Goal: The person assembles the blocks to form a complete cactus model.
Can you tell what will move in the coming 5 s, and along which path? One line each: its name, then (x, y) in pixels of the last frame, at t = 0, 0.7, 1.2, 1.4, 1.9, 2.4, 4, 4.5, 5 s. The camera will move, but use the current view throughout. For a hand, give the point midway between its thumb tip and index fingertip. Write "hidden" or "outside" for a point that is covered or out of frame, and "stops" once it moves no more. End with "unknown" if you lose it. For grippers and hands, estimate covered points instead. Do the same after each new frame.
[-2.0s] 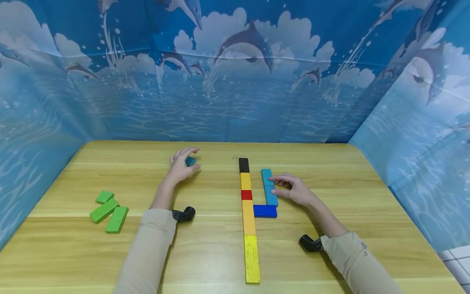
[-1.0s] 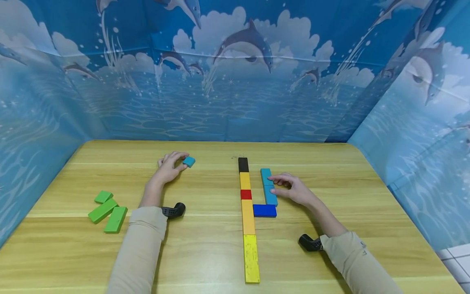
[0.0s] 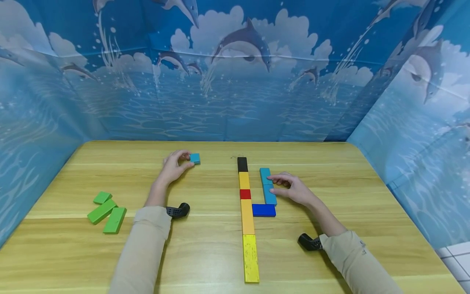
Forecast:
small teal square block: (195, 158) (217, 155) (227, 154) (228, 154) (233, 153) (236, 153) (241, 154) stops
left hand: (200, 158) (222, 155) (232, 154) (234, 154) (238, 152) (242, 153) (249, 157) stops

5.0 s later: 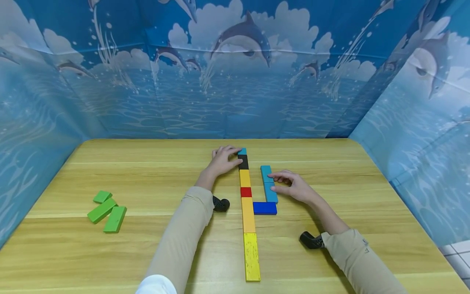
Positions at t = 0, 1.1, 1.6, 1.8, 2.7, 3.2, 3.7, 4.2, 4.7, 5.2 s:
green rectangular block: (115, 219) (115, 219) (115, 219) (115, 219) (115, 219) (115, 219) (116, 218) (132, 215) (141, 214) (149, 215)
left hand: (249, 154) (224, 160) (203, 176) (192, 183) (134, 209) (122, 216) (125, 218) (142, 216) (145, 209) (156, 212)

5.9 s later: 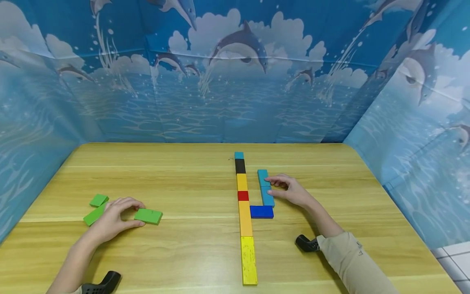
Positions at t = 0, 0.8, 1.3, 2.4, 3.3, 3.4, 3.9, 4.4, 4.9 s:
green rectangular block: (148, 216) (173, 201) (199, 192) (225, 192) stops
left hand: (153, 216) (177, 202) (203, 193) (229, 193) (230, 193) (231, 193) (231, 192) (231, 192) (225, 187)

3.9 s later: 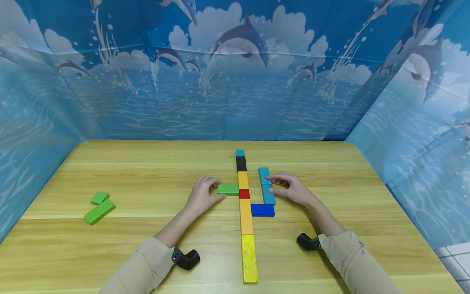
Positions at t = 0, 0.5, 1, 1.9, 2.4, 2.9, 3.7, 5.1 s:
green rectangular block: (100, 212) (100, 212) (100, 212) (100, 212) (100, 212) (100, 212) (106, 212) (111, 212)
left hand: (232, 190) (232, 190) (225, 185) (160, 187) (124, 198) (107, 207) (110, 212) (114, 211)

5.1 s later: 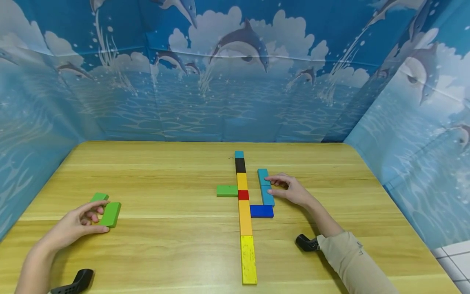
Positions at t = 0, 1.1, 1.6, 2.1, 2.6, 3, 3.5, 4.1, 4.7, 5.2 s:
green rectangular block: (111, 214) (154, 189) (178, 178) (189, 175) (202, 174) (210, 173) (213, 174) (213, 175) (218, 176) (220, 176)
left hand: (114, 213) (161, 189) (184, 179) (196, 175) (209, 174) (218, 174) (220, 175) (217, 171) (222, 172) (224, 173)

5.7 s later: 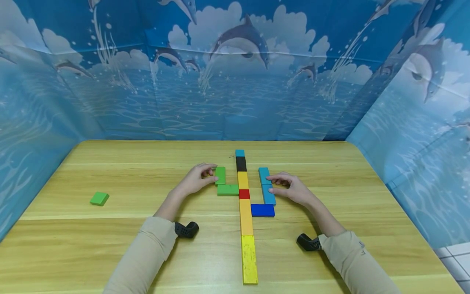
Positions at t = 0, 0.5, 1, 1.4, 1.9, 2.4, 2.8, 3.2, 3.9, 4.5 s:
left hand: (225, 172) (225, 172) (224, 172) (216, 168) (182, 168) (145, 175) (120, 183) (102, 193) (101, 197) (104, 199)

